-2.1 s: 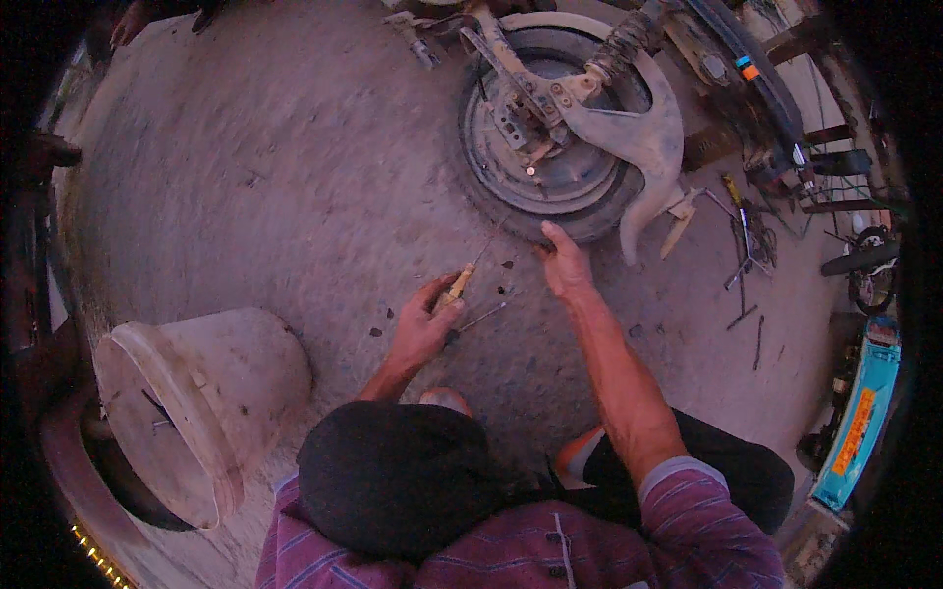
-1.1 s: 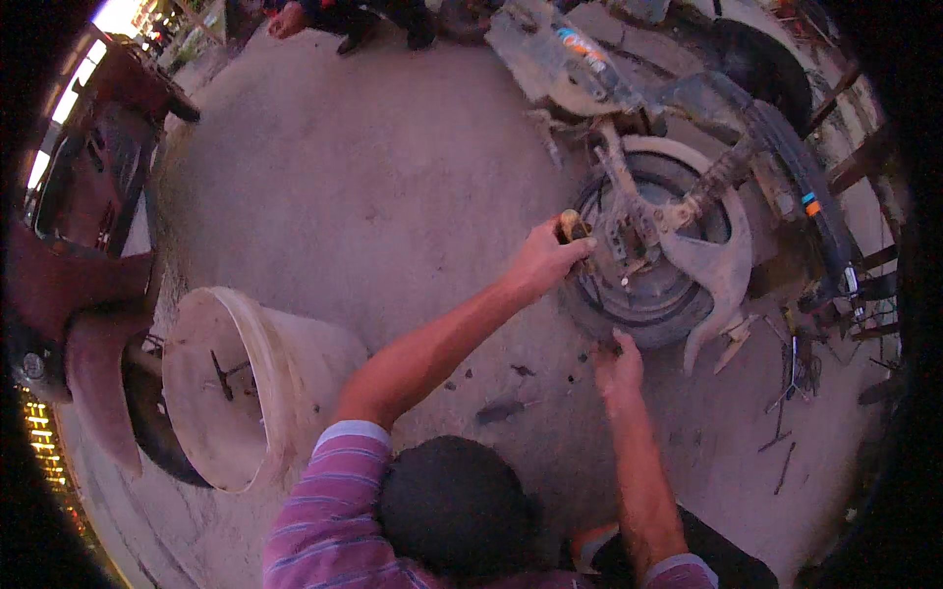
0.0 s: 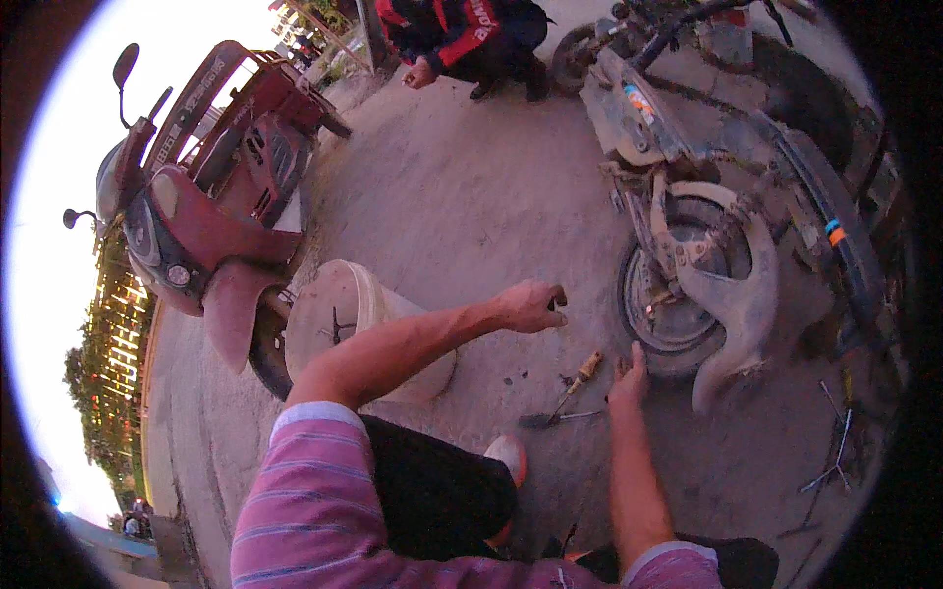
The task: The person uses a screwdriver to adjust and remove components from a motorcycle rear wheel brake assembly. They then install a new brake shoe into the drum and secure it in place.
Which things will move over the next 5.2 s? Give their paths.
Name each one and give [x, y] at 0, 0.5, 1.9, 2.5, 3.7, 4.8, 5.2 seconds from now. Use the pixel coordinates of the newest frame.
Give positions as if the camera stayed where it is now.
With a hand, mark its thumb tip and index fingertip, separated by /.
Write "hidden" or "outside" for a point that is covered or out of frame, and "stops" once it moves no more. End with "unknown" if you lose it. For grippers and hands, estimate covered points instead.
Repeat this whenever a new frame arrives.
left hand: [563, 324]/[558, 305] [587, 388]/[591, 375] [606, 366]/[608, 353] [627, 372]/[650, 335] [613, 356]/[632, 327] [631, 372]/[645, 339] [627, 369]/[644, 335]
right hand: [637, 346]/[638, 344] [684, 352]/[689, 366] [665, 355]/[668, 368] [670, 360]/[677, 369] [668, 365]/[670, 372] [678, 360]/[685, 370] [673, 358]/[670, 369]

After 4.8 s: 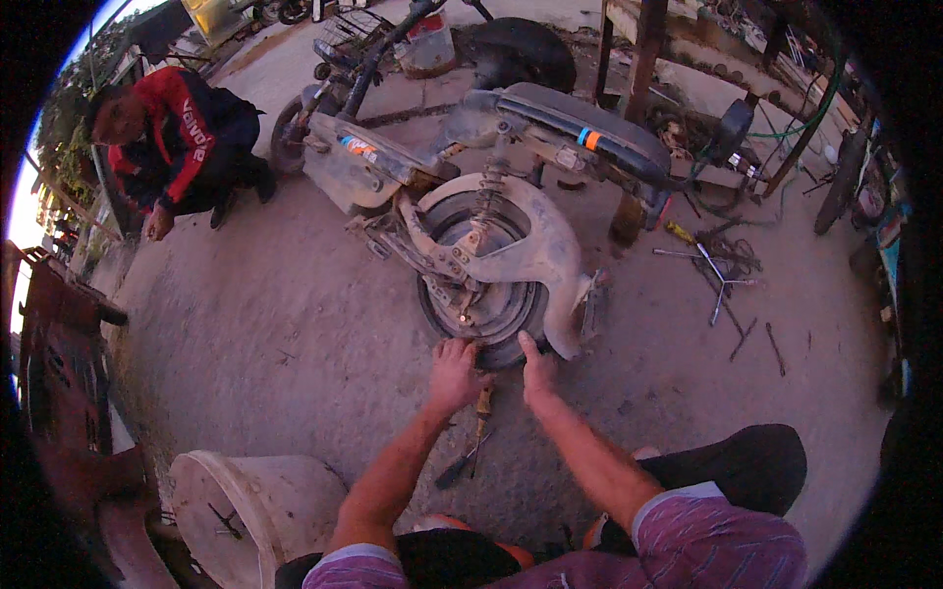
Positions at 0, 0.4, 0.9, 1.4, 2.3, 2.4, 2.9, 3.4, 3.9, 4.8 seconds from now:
right hand: [520, 336]/[532, 339] [514, 338]/[519, 348] [523, 339]/[529, 335] [514, 340]/[513, 344] [524, 341]/[511, 339] [524, 341]/[512, 340] [530, 339]/[517, 336] [535, 332]/[528, 325] [528, 338]/[527, 336] [503, 378]/[491, 354]

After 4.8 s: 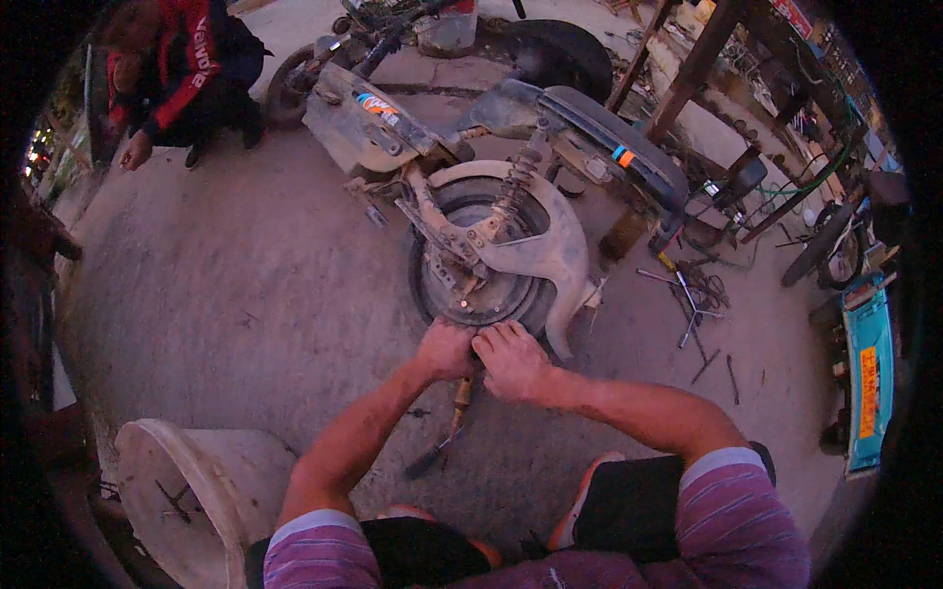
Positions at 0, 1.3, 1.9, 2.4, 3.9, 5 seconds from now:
left hand: [477, 362]/[476, 337] [464, 368]/[458, 336] [459, 366]/[453, 339] [464, 369]/[455, 339] [470, 326]/[463, 323] [470, 332]/[464, 322]
right hand: [491, 370]/[482, 345] [489, 350]/[493, 327] [484, 360]/[493, 335] [484, 357]/[493, 333] [485, 345]/[490, 324] [485, 335]/[487, 325]

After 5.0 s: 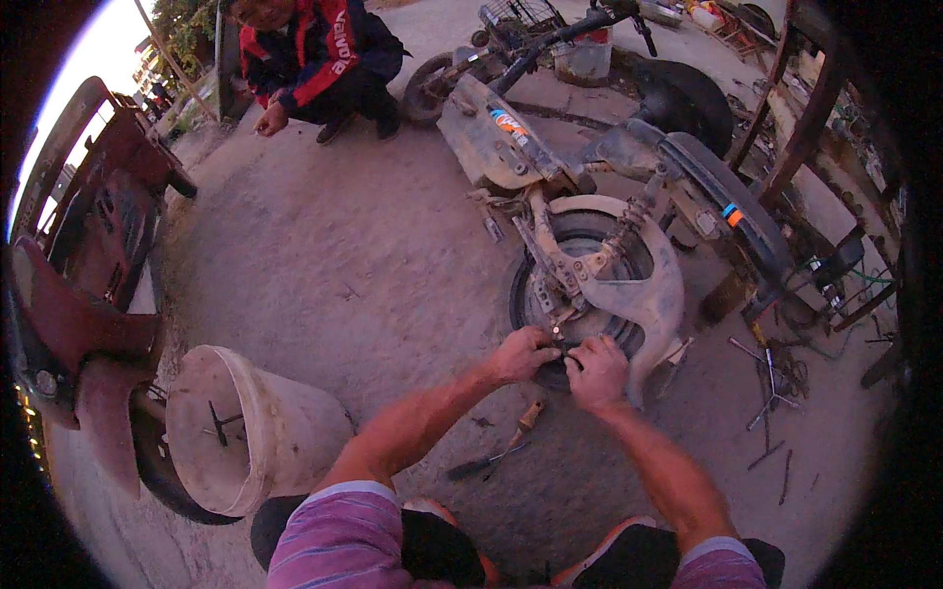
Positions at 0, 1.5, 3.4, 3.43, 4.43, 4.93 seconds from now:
left hand: [555, 359]/[553, 349] [526, 385]/[544, 359] [563, 358]/[556, 355] [561, 351]/[555, 349] [592, 368]/[566, 353] [565, 358]/[553, 348]
right hand: [568, 365]/[572, 357] [572, 380]/[578, 365] [560, 416]/[562, 402] [560, 413]/[563, 398] [554, 398]/[558, 371] [541, 404]/[542, 377]

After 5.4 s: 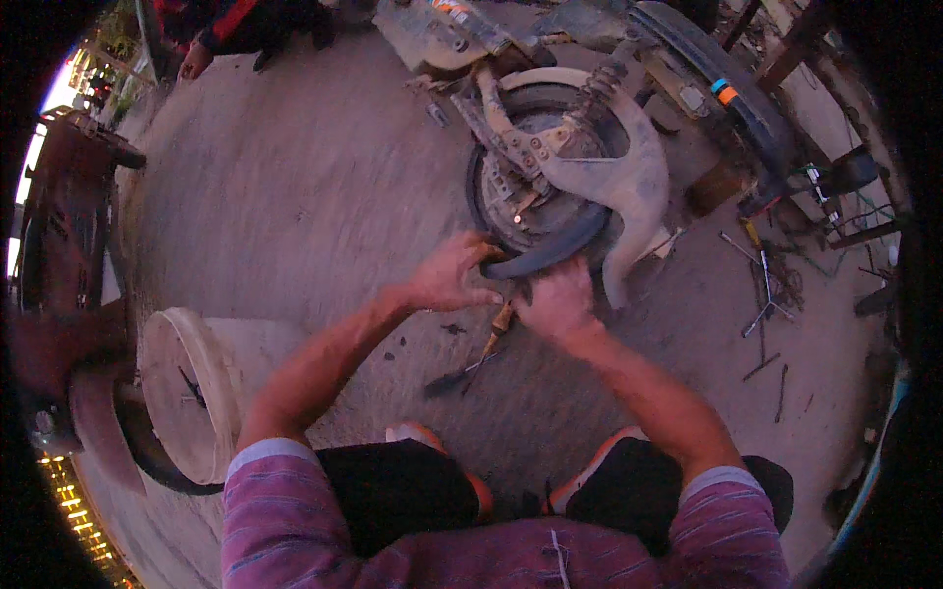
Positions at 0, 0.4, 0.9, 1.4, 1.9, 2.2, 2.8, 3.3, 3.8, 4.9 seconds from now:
dark rubber inner tube: [548, 253] [546, 221] [519, 211] [552, 258] [552, 256] [552, 253] [554, 257] [555, 242] [536, 198] [555, 244]
left hand: [494, 296]/[500, 257] [501, 250]/[504, 241] [465, 252]/[454, 259] [483, 301]/[490, 278] [473, 280]/[491, 251] [472, 268]/[493, 239] [478, 265]/[492, 239] [488, 274]/[507, 249] [513, 244]/[498, 257] [505, 307]/[514, 270]
right hand: [518, 298]/[525, 265] [526, 288]/[535, 252] [538, 284]/[545, 248] [523, 294]/[533, 253] [519, 294]/[529, 257] [520, 296]/[529, 258] [510, 306]/[516, 268] [513, 297]/[522, 259] [519, 292]/[523, 248] [503, 292]/[508, 271]

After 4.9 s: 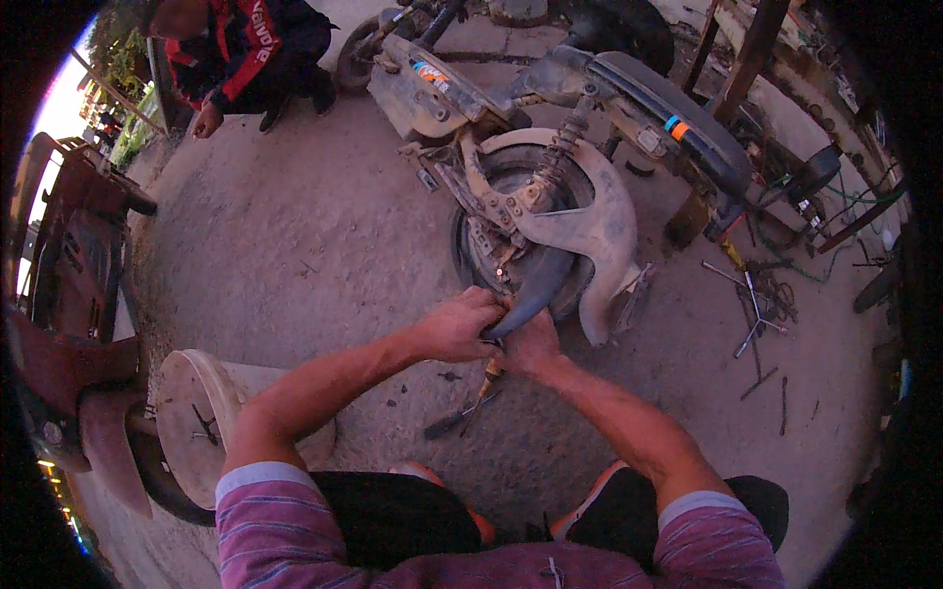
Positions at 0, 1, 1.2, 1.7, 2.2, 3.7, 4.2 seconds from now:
dark rubber inner tube: [536, 292] [523, 299] [536, 309] [549, 322] [558, 323] [540, 324] [535, 321]
left hand: [494, 351]/[501, 318] [445, 315]/[453, 304] [465, 335]/[473, 316] [496, 356]/[510, 328] [523, 384]/[528, 353] [445, 369]/[453, 350] [490, 374]/[504, 358]
right hand: [492, 338]/[496, 319] [524, 336]/[526, 297] [511, 345]/[510, 306] [503, 363]/[508, 330] [519, 343]/[517, 322] [515, 332]/[517, 314] [511, 341]/[514, 323]

